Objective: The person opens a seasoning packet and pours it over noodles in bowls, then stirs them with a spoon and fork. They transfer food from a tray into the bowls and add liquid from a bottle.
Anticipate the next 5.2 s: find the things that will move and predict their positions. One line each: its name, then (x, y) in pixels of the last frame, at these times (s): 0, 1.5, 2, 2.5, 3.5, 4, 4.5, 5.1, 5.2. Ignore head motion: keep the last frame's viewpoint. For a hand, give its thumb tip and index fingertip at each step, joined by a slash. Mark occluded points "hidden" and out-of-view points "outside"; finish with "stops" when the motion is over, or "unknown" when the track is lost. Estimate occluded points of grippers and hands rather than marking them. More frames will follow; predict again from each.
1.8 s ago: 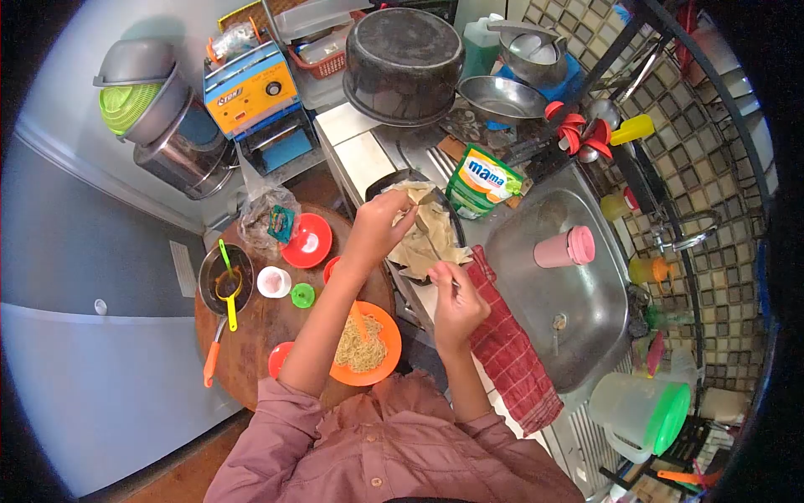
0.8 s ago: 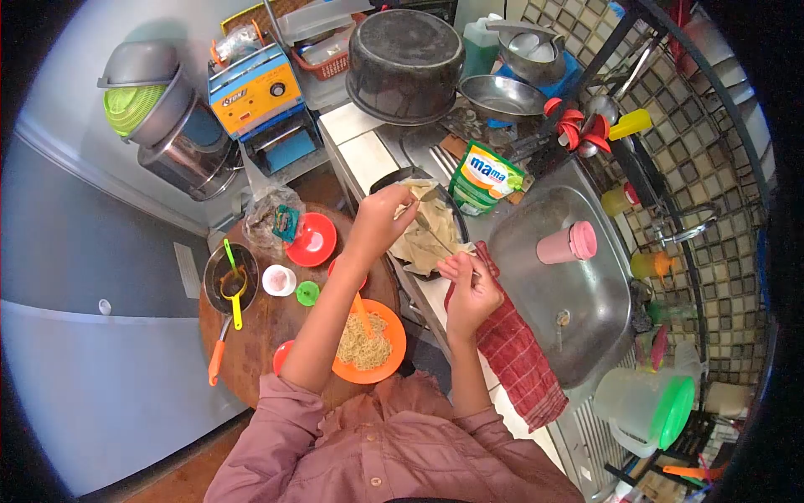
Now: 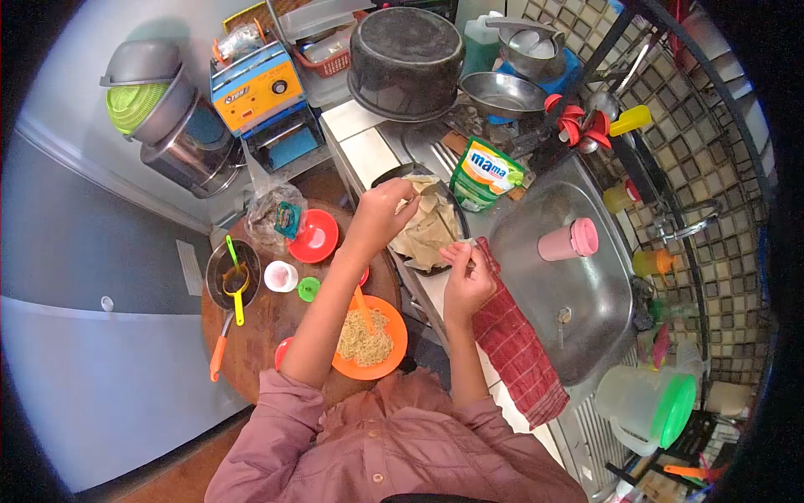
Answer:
long metal spoon: (454, 238) (349, 340) (320, 352) (320, 352) (317, 356) (315, 351) (310, 364) (303, 372) (301, 374)
short metal spoon: (421, 192) (260, 363) (277, 394) (286, 380) (285, 371) (277, 374) (287, 373) stops
pale triangular dumpling: hidden (304, 341) (297, 359) (294, 362) stops
left hand: (415, 202)/(409, 197) (251, 380)/(253, 392) (273, 406)/(277, 414) (283, 388)/(286, 395) (280, 380)/(284, 387) (273, 382)/(278, 391) (284, 378)/(285, 383) stops
right hand: (464, 246)/(457, 245) (385, 335)/(373, 335) (338, 341)/(333, 342) (335, 347)/(331, 347) (332, 354)/(327, 352) (331, 352)/(326, 350) (316, 371)/(320, 367) (312, 377)/(311, 374) (311, 378)/(309, 373)

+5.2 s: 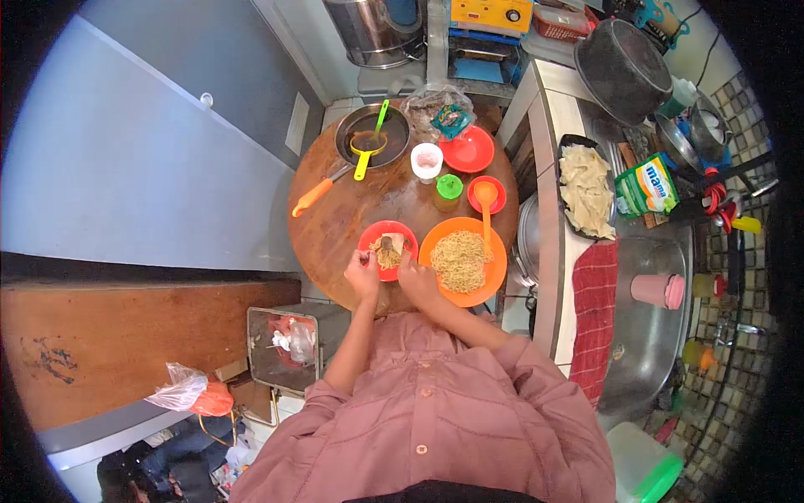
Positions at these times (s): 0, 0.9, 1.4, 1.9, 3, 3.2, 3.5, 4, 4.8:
long metal spoon: (401, 255) (418, 247) (418, 241) (421, 253) (421, 245) (421, 239) (412, 247) stops
right hand: (407, 265)/(410, 259) (430, 251)/(430, 254) (453, 248)/(442, 248) (426, 257)/(430, 261) (451, 248)/(441, 250) (439, 247)/(434, 246) (419, 258)/(420, 252) (423, 255)/(424, 252) (427, 258)/(426, 257)

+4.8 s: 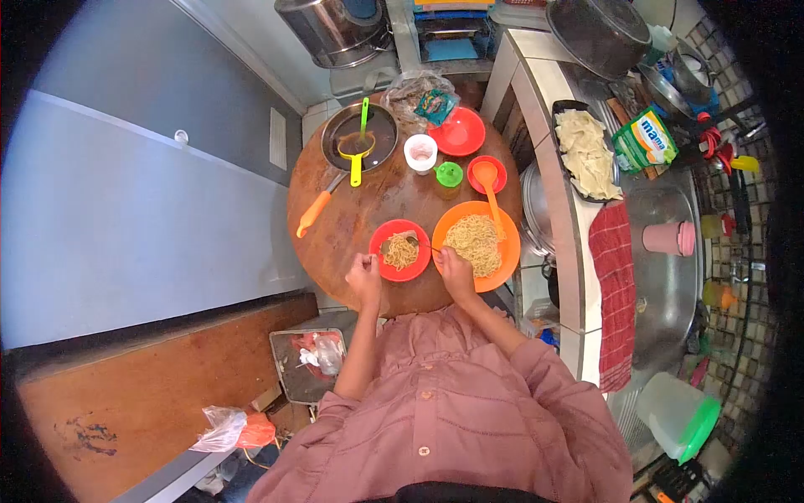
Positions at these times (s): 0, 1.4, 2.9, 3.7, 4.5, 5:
long metal spoon: (428, 248) (428, 248) (419, 245) (421, 248) (467, 236) (605, 216)
short metal spoon: (381, 254) (384, 241) (366, 249) (371, 251) (363, 255) (426, 195)
left hand: (373, 255)/(370, 261) (379, 243)/(375, 245) (356, 254)/(351, 263) (363, 255)/(360, 263) (348, 261)/(345, 271) (400, 210)/(394, 220)
right hand: (442, 252)/(441, 251) (442, 260)/(442, 257) (431, 251)/(429, 245) (441, 260)/(439, 252) (504, 245)/(494, 244) (641, 249)/(629, 239)

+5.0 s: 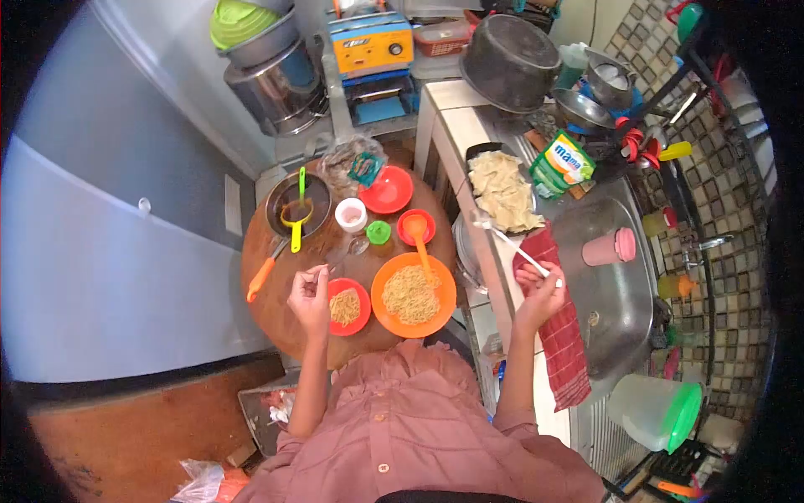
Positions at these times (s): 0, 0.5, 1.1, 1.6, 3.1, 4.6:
long metal spoon: (515, 248) (550, 244) (551, 239) (555, 236) (539, 230) (427, 248)
short metal spoon: (344, 257) (482, 186) (523, 191) (527, 195) (523, 193) (306, 291)
left hand: (323, 272)/(319, 281) (463, 197)/(456, 201) (510, 202)/(509, 199) (515, 206)/(513, 203) (512, 202)/(510, 198) (290, 307)/(288, 316)
right hand: (557, 270)/(543, 264) (571, 258)/(563, 257) (569, 258)/(562, 257) (569, 258)/(562, 256) (542, 249)/(540, 248) (477, 228)/(461, 238)

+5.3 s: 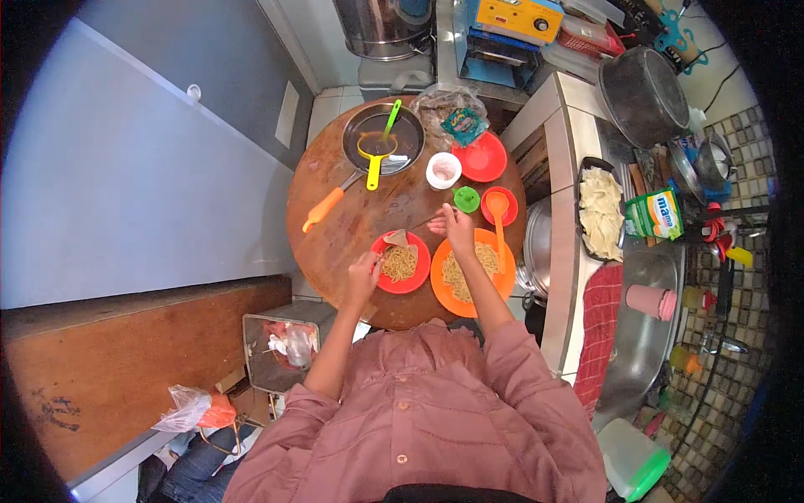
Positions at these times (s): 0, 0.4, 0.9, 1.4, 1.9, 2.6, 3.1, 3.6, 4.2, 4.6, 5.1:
long metal spoon: (421, 224) (415, 223) (410, 225) (409, 228) (406, 233) (405, 246) (414, 245) (416, 243) (432, 256) (423, 256) (429, 249)
short metal spoon: (384, 253) (385, 252) (387, 258) (389, 269) (389, 273) (391, 276) (392, 276) (391, 275) (377, 273) (383, 272) (382, 268)
left hand: (381, 260)/(378, 259) (382, 260)/(379, 258) (386, 274)/(384, 270) (384, 287)/(384, 282) (385, 290)/(382, 284) (388, 291)/(385, 286) (387, 292)/(385, 287) (387, 291)/(384, 288) (369, 283)/(365, 281) (372, 283)/(367, 283) (372, 277)/(369, 275)
right hand: (448, 203)/(439, 213) (439, 199)/(432, 210) (427, 200)/(424, 210) (413, 207)/(412, 218) (413, 216)/(412, 222) (415, 239)/(414, 242) (430, 234)/(425, 238) (432, 237)/(429, 238) (461, 249)/(454, 254) (458, 245)/(448, 253) (467, 246)/(455, 250)

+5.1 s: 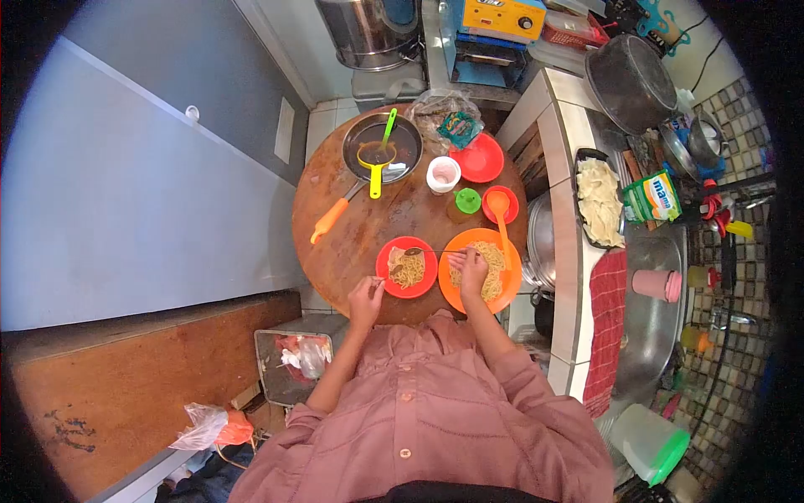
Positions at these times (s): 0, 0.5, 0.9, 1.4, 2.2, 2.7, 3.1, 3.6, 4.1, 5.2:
long metal spoon: (435, 251) (435, 254) (426, 253) (428, 255) (432, 257) (427, 253) (430, 252) (424, 251) (437, 264) (412, 289)
short metal spoon: (391, 273) (390, 265) (386, 273) (379, 272) (382, 270) (378, 273) (381, 273) (377, 274) (369, 277) (365, 284)
left hand: (382, 282)/(378, 281) (381, 275)/(378, 273) (377, 282)/(373, 283) (368, 282)/(364, 285) (374, 278)/(370, 280) (369, 280)/(364, 286) (375, 279)/(371, 282) (369, 281)/(365, 286) (358, 286)/(355, 293) (352, 292)/(347, 300)
right hand: (472, 245)/(461, 250) (468, 250)/(459, 255) (457, 247)/(449, 249) (461, 247)/(452, 250) (468, 247)/(457, 253) (463, 246)/(453, 250) (467, 247)/(456, 252) (461, 247)/(450, 249) (478, 260)/(464, 265) (443, 302)/(433, 300)

